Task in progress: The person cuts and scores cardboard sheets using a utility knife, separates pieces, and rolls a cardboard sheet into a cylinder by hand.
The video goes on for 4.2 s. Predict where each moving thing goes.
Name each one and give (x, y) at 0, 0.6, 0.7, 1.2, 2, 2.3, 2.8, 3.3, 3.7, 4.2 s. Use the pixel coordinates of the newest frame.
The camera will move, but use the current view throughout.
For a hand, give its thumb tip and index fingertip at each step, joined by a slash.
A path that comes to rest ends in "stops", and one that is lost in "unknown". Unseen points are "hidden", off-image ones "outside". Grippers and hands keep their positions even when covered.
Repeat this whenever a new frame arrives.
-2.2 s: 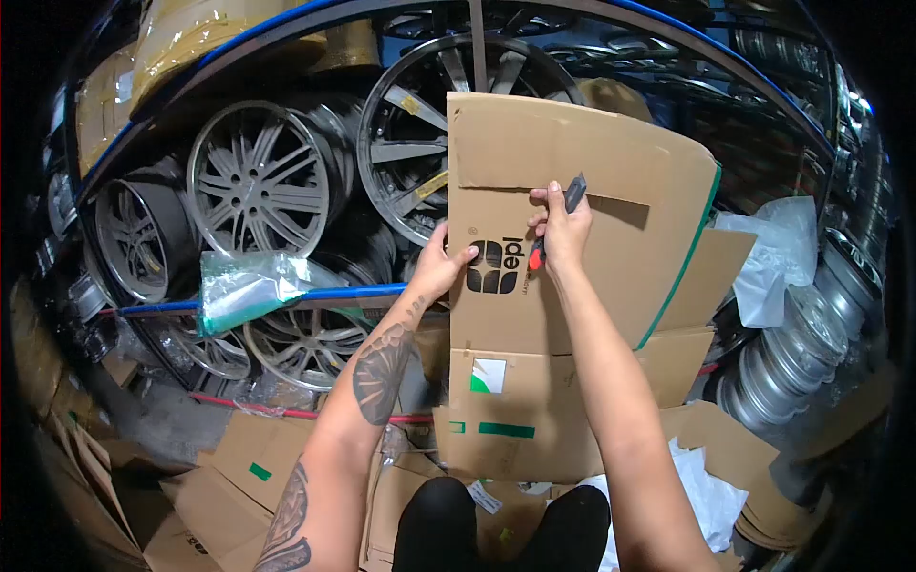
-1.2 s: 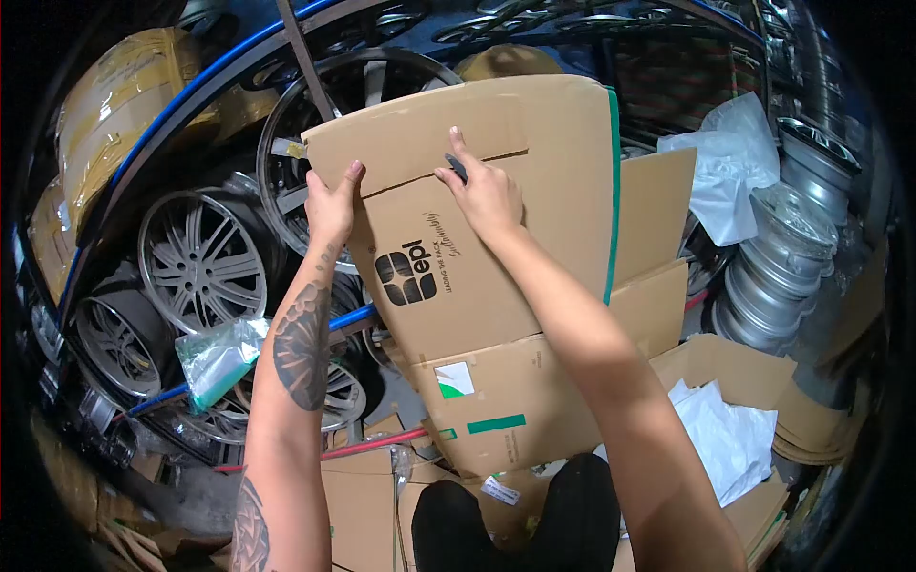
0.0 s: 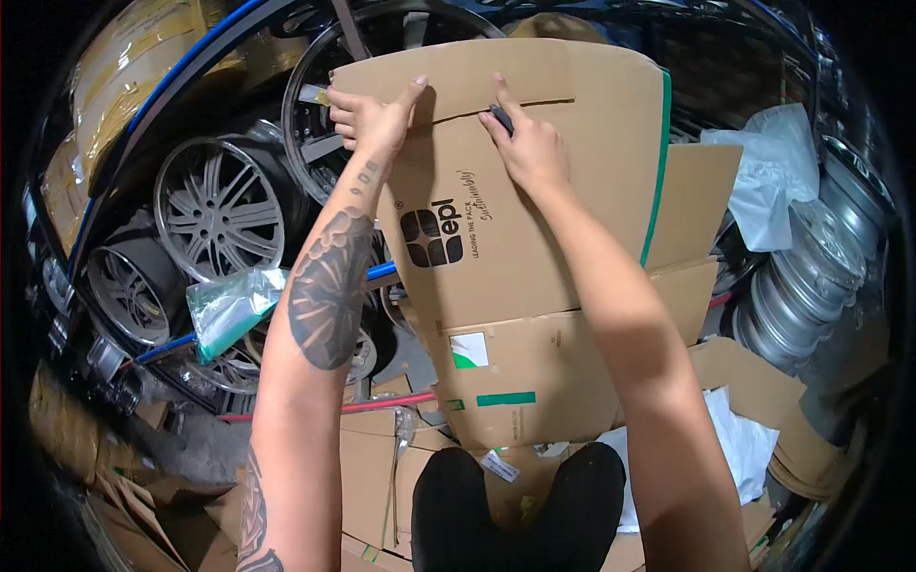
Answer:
red and gray utility knife: (504, 122) (578, 436) (574, 438) (612, 127) (579, 73) (582, 69) (586, 93) (585, 116) (585, 134) (584, 143)
large cardboard sheet with epl logo: (515, 243) (525, 242) (522, 241) (524, 237) (525, 231) (528, 230) (524, 234) stops
right hand: (481, 119)/(495, 83) (570, 433)/(578, 423) (566, 441)/(574, 424) (609, 149)/(616, 124) (579, 88)/(589, 64) (586, 90)/(593, 65) (590, 113)/(596, 88) (597, 151)/(600, 113) (594, 167)/(600, 127) (584, 165)/(597, 132)

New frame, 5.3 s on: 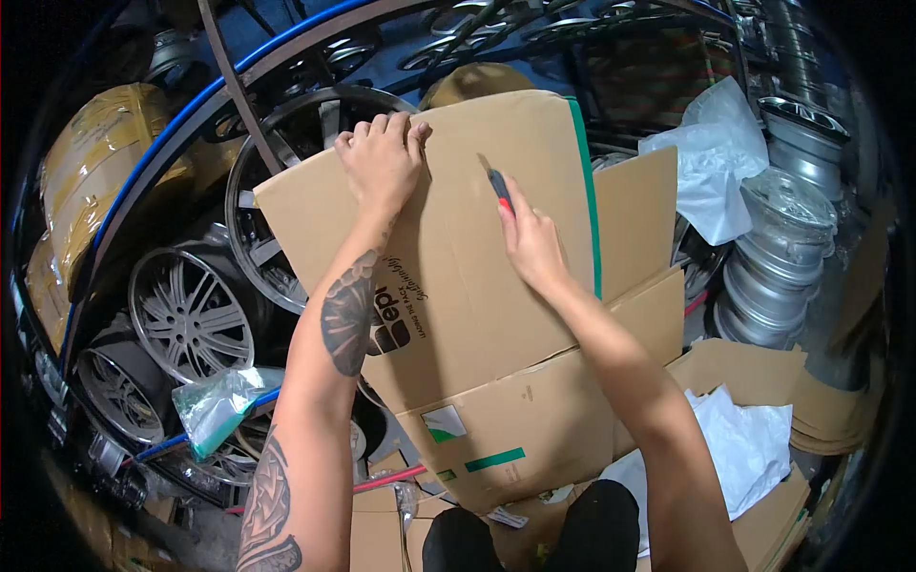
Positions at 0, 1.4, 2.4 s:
red and gray utility knife: (501, 190) (469, 127) (493, 198)
right hand: (503, 208)/(508, 171) (473, 151)/(474, 114) (502, 219)/(496, 184)

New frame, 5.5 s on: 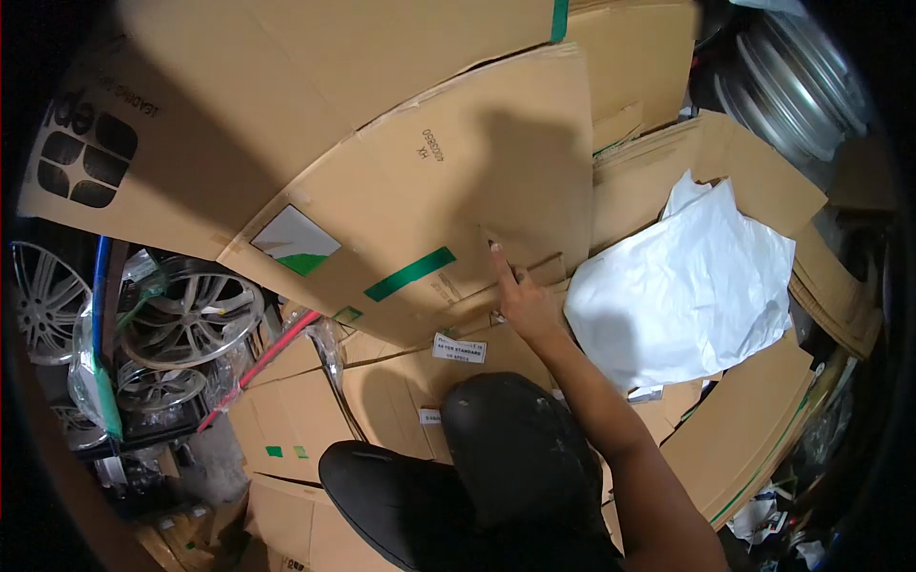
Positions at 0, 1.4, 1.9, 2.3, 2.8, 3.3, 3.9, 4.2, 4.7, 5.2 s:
red and gray utility knife: (495, 253) hidden (568, 307) (571, 254) hidden hidden hidden hidden outside hidden
large cardboard sheet with epl logo: (336, 143) hidden (343, 134) (268, 97) hidden hidden hidden hidden hidden hidden
small narrow cardboard strip: (508, 293) hidden (514, 341) (577, 361) stops

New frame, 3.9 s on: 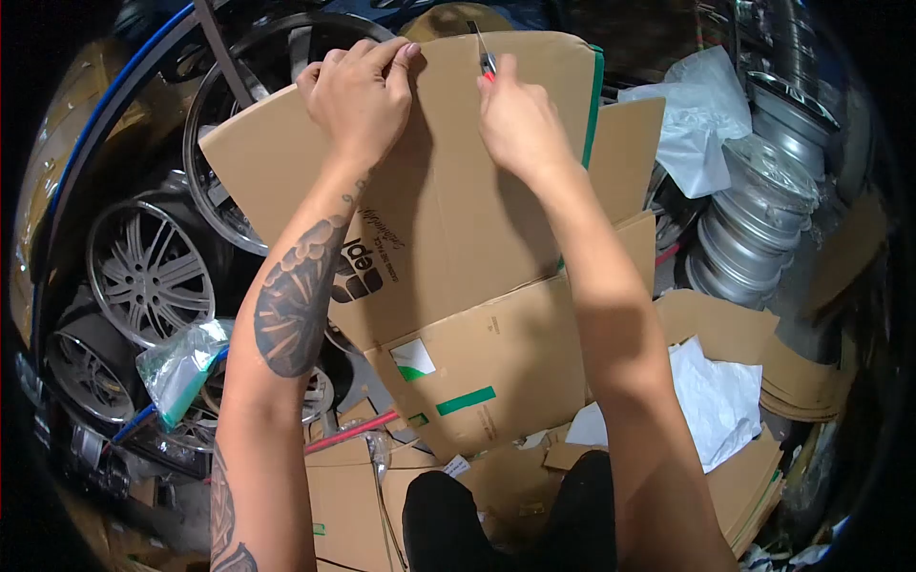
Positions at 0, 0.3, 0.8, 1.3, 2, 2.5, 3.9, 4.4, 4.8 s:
red and gray utility knife: (487, 66) (481, 118) (492, 233) (538, 278) (546, 266) (492, 75) (470, 242) (483, 307) (485, 319)
large cardboard sheet with epl logo: (429, 250) (417, 254) (419, 257) (414, 261) (408, 272) (400, 285) (373, 291) (380, 293) (381, 297)
left hand: (408, 45)/(402, 44) (387, 51)/(384, 47) (381, 55)/(376, 55) (380, 55)/(372, 50) (386, 56)/(376, 51) (393, 68)/(380, 54) (321, 72)/(327, 66) (307, 76)/(310, 72) unknown
right hand: (483, 77)/(500, 75) (476, 138)/(492, 134) (491, 244)/(502, 244) (538, 245)/(518, 258) (546, 241)/(532, 262) (480, 80)/(506, 83) (470, 242)/(488, 237) (479, 309)/(491, 305) unknown

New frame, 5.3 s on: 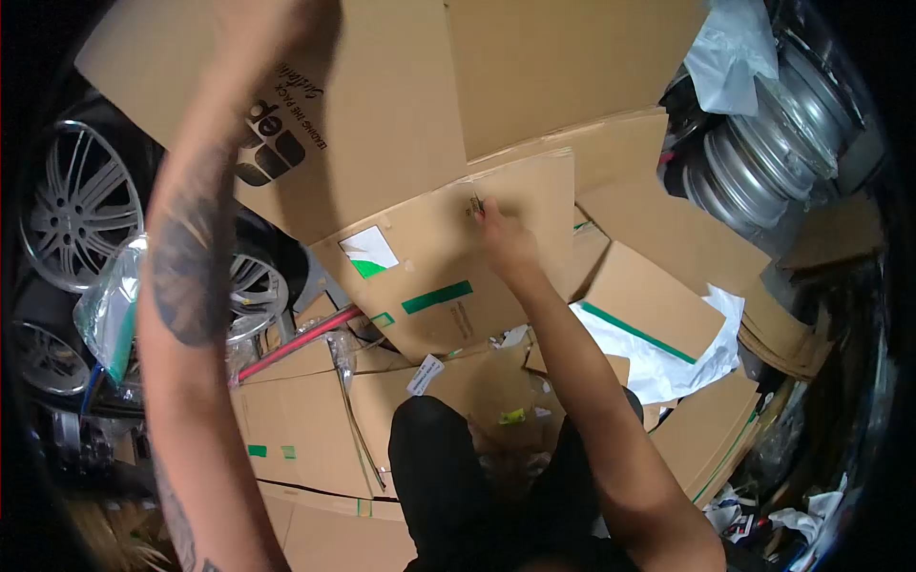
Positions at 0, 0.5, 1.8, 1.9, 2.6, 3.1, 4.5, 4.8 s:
red and gray utility knife: (479, 210) (501, 219) (512, 342) (514, 342) (536, 352) (505, 342) (537, 352) (512, 344)
large cardboard sheet with epl logo: (351, 157) (344, 164) (368, 229) (363, 235) (250, 322) (246, 305) (236, 408) (265, 453)
plain rectangular cardboard panel: hidden (549, 232) (549, 232) (549, 232) (399, 242) (419, 236) (442, 290) (447, 292)
left hand: outside (471, 209)/(466, 185) (459, 208)/(460, 206) (461, 210)/(459, 206) (279, 288)/(260, 283) (329, 275)/(312, 267) (242, 398)/(241, 392) (208, 459)/(212, 456)
right hand: (480, 215)/(490, 215) (503, 226)/(512, 226) (510, 339)/(517, 340) (511, 341)/(518, 342) (526, 354)/(531, 352) (502, 346)/(508, 341) (534, 366)/(541, 352) (511, 354)/(515, 343)

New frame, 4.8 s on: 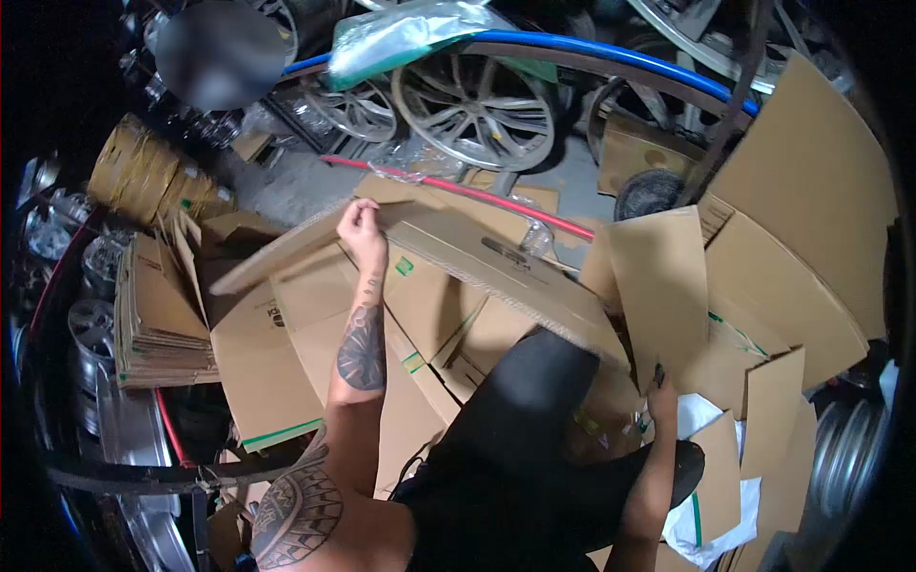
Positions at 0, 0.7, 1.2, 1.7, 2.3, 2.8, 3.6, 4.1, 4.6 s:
red and gray utility knife: (658, 378) (654, 366) hidden hidden hidden (614, 199) (809, 460) (645, 553) hidden
large cardboard sheet with epl logo: (415, 250) (347, 309) (362, 333) stops
plain rectangular cardboard panel: (658, 293) (665, 292) (646, 294) (646, 294) (646, 294) (646, 294) (740, 414) (690, 463) (693, 465)
left hand: (367, 206)/(375, 207) (257, 200)/(265, 209) (455, 391)/(450, 381) (739, 462)/(730, 455) (492, 414)/(502, 388) (476, 420)/(476, 403) (473, 411)/(473, 398) (452, 351)/(463, 349) (454, 314)/(467, 313)
right hand: (652, 383)/(659, 379) (651, 368)/(654, 357) (664, 62)/(668, 55) (662, 55)/(669, 48) (664, 52)/(673, 44) (615, 206)/(626, 199) (812, 438)/(829, 441) (673, 542)/(667, 547) (681, 550)/(677, 549)

